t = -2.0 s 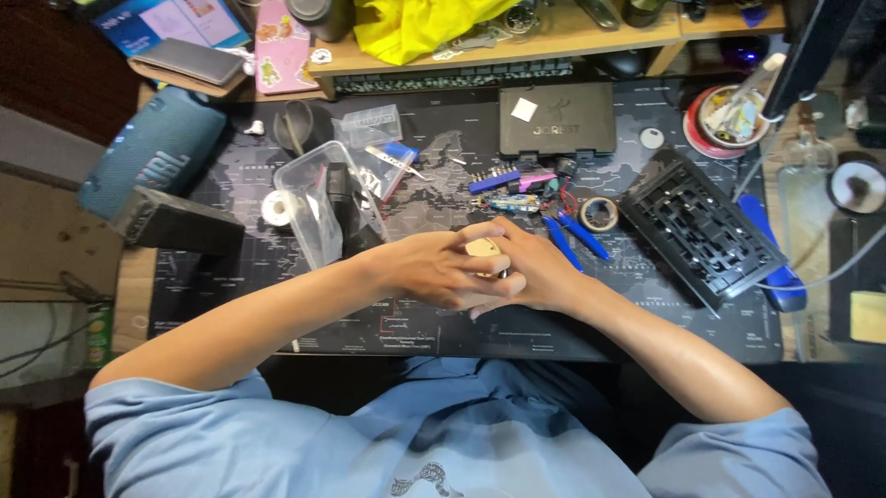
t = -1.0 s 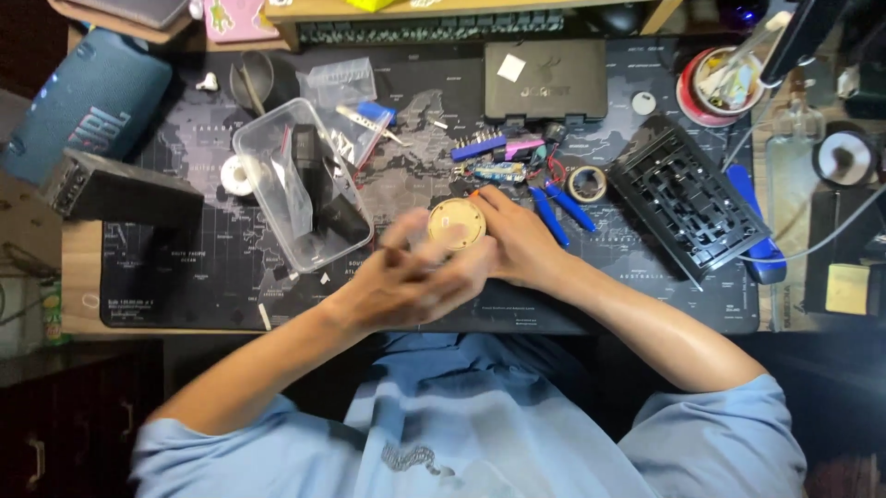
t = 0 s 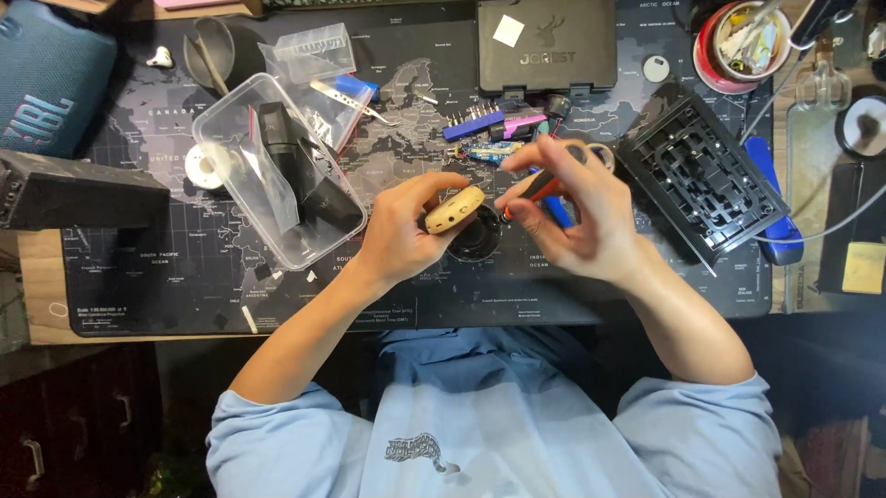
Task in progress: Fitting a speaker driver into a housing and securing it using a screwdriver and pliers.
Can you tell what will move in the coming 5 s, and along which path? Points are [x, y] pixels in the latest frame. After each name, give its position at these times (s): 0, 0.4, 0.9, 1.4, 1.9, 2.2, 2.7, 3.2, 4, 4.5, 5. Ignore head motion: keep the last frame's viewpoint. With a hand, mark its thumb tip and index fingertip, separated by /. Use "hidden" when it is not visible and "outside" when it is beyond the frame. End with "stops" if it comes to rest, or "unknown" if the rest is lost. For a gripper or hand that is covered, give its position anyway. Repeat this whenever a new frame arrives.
round black speaker housing with tan cap: [464, 223] [462, 223] [461, 224] [467, 225] [473, 235] [477, 240] [482, 248] [481, 248] hidden hidden hidden
orange and black screwdriver: [533, 190] [524, 201] [516, 225] [525, 233] [535, 241] [541, 247] hidden hidden [601, 156] [594, 145] [577, 148]
left hand: [475, 211]/[468, 186] [473, 212]/[471, 182] [471, 210]/[471, 186] [468, 216]/[501, 210] [491, 232]/[492, 219] [490, 223]/[484, 222] [491, 220]/[486, 218] [492, 218]/[487, 208] [499, 208]/[499, 211] [491, 211]/[491, 208] [491, 214]/[492, 210]
right hand: [515, 197]/[554, 121] [493, 212]/[512, 155] [509, 242]/[491, 246] [511, 249]/[489, 246] [514, 272]/[487, 271] [512, 264]/[487, 269] [511, 267]/[491, 258] [507, 241]/[496, 234] [585, 161]/[630, 98] [581, 146]/[617, 80] [569, 142]/[581, 93]

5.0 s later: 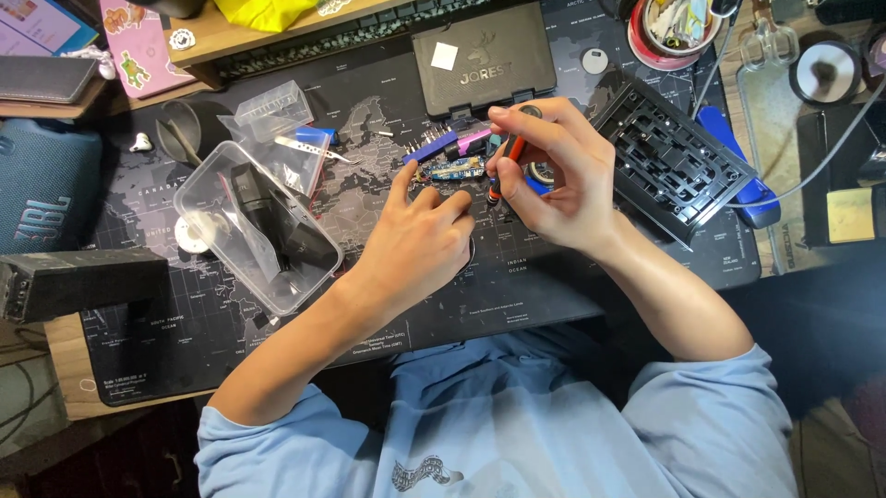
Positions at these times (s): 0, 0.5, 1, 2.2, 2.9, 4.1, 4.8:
round black speaker housing with tan cap: hidden hidden [458, 249] [433, 245] [446, 242] stops
orange and black screwdriver: [508, 160] [506, 175] [496, 206] hidden [463, 243] [516, 291] [505, 277]
left hand: [459, 229]/[461, 225] [457, 234]/[461, 217] [445, 235]/[453, 227] [445, 244]/[455, 220] [450, 246]/[447, 235] stops
right hand: [502, 155]/[496, 111] [501, 171]/[502, 123] [483, 210]/[492, 170] [464, 247]/[446, 253] [468, 252]/[447, 264] [506, 302]/[517, 295] [506, 278]/[495, 270]

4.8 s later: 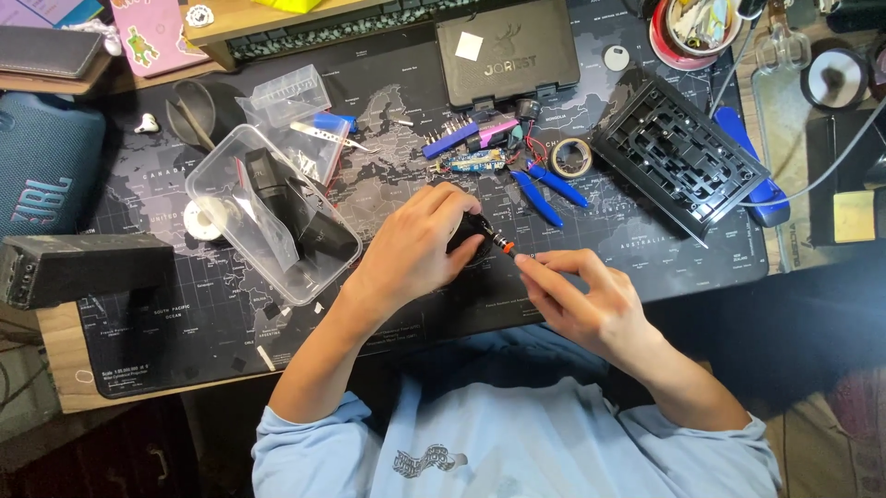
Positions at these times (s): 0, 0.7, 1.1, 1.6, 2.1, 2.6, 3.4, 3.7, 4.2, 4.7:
orange and black screwdriver: [533, 268] [539, 281] [543, 279] [518, 264] [508, 253] [530, 263] [504, 186] [482, 153] [510, 109] [491, 117]
left hand: [472, 241]/[474, 214] [477, 244]/[482, 223] [472, 244]/[478, 222] [472, 244]/[476, 220] [469, 242]/[475, 219] [470, 243]/[475, 217] [429, 176]/[437, 133] [420, 145]/[428, 151] [385, 104]/[393, 99] [393, 128]/[391, 122]
right hand: [533, 270]/[524, 261] [538, 288]/[527, 271] [541, 277]/[530, 255] [534, 284]/[518, 263] [530, 286]/[507, 253] [538, 274]/[517, 251] [500, 195]/[476, 165] [479, 161]/[450, 142] [511, 117]/[484, 89] [497, 120]/[486, 110]

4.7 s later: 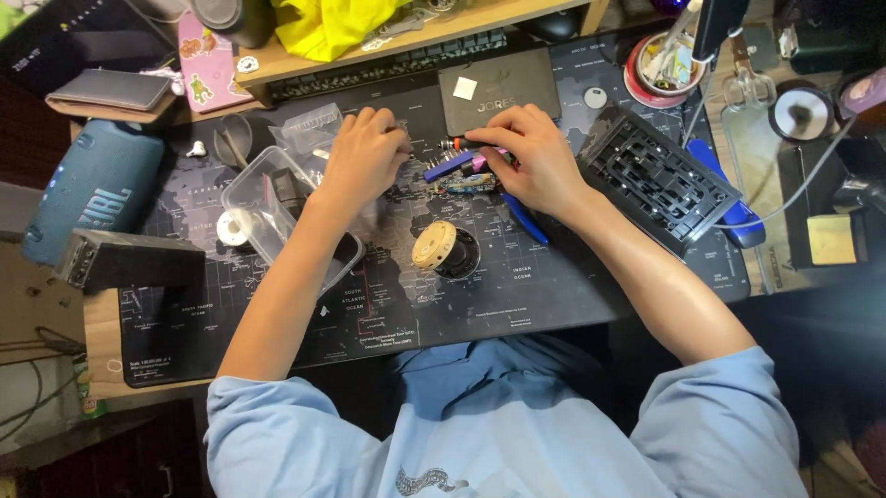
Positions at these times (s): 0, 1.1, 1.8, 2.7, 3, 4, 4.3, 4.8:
orange and black screwdriver: [479, 144] [467, 147] [516, 146] [503, 258] [515, 255] [489, 205] [471, 210] hidden
left hand: [401, 157]/[399, 152] [423, 152]/[414, 154] [435, 233]/[434, 148] [469, 285]/[447, 231] [467, 281]/[445, 233] [470, 288]/[447, 232] stops
right hand: [484, 147]/[474, 138] [474, 147]/[460, 143] [510, 151]/[503, 125] [521, 264]/[504, 258] [517, 258]/[507, 251] [466, 217]/[476, 169] [453, 226]/[451, 182] [436, 234]/[427, 212]

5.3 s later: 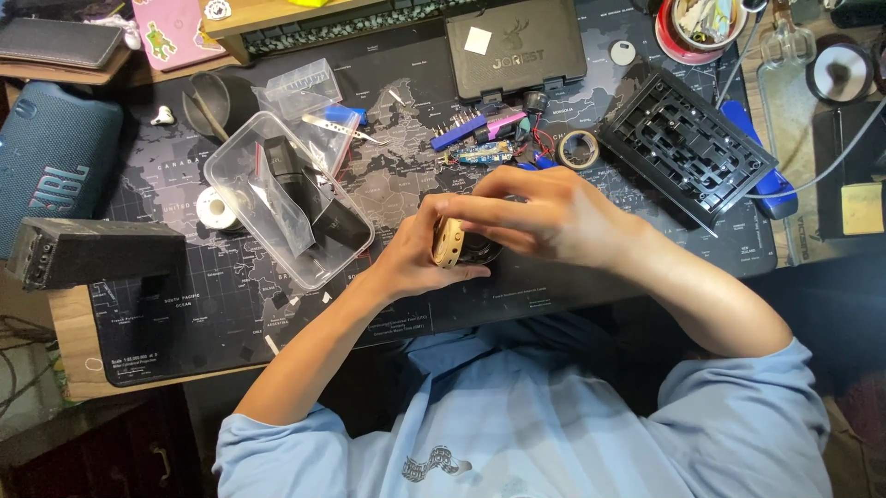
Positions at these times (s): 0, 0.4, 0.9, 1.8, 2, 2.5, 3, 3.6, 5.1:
round black speaker housing with tan cap: [461, 242] [461, 245] [460, 241] [459, 238] [459, 237] [461, 239] [452, 227] [451, 224] [434, 226]
orange and black screwdriver: hidden hidden hidden hidden [491, 216] [527, 153] [556, 103] [595, 151] [589, 149]
blue-handled pliers: [536, 163] [536, 163] [536, 163] [536, 163] [536, 163] [536, 163] [536, 163] [547, 175] [499, 180]
left hand: [484, 272]/[460, 211] [483, 270]/[459, 209] [482, 271]/[458, 207] [482, 270]/[459, 209] [485, 266]/[463, 208] [488, 270]/[465, 206] [473, 270]/[443, 199] [479, 269]/[432, 191] [480, 240]/[414, 208]
right hand: [473, 219]/[446, 209] [475, 224]/[433, 220] [475, 226]/[449, 218] [492, 239]/[468, 233] [506, 234]/[477, 243] [502, 228]/[471, 229] [548, 138]/[537, 112] [558, 186]/[577, 171] [491, 208]/[516, 202]

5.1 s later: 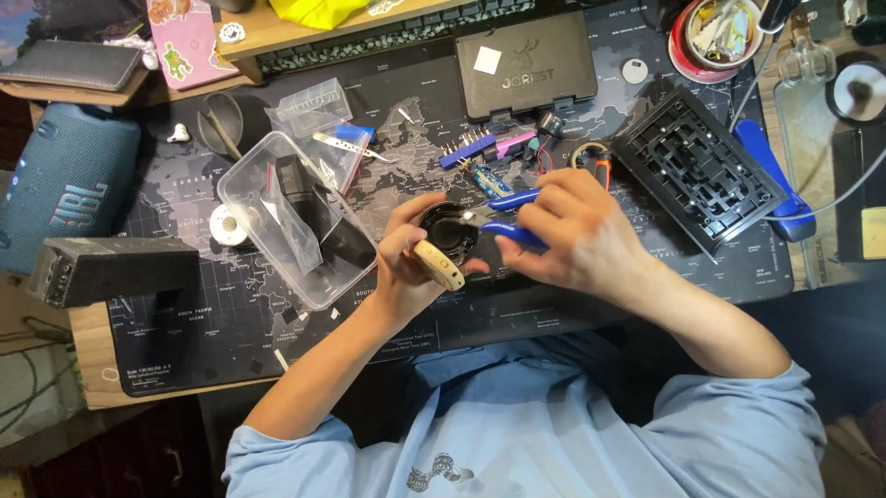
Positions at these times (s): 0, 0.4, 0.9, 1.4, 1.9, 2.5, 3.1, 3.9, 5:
round black speaker housing with tan cap: [443, 248] [453, 246] [449, 243] [462, 250] [452, 254] stops
blue-handled pliers: [508, 217] [503, 213] [507, 212] [538, 178] [465, 252] [435, 246] [443, 225] [437, 218] [495, 237]
black plastic cylindrical shell: [352, 249] [352, 249] [352, 249] [352, 249] [352, 249] [345, 250] [297, 208] [275, 177] [275, 180]
left hand: [489, 264]/[424, 233] [489, 252]/[435, 239] [485, 250]/[432, 235] [499, 274]/[453, 234] [466, 233]/[470, 215] [331, 223]/[325, 219] [293, 223]/[270, 219] [326, 209]/[326, 214] [348, 236]/[336, 221]
right hand: [500, 232]/[526, 226] [491, 239]/[517, 235] [490, 229]/[521, 232] [520, 189]/[551, 196] [506, 236]/[530, 228] [510, 230]/[535, 229] [516, 217]/[539, 219] [515, 211]/[537, 212] [537, 247]/[563, 234]

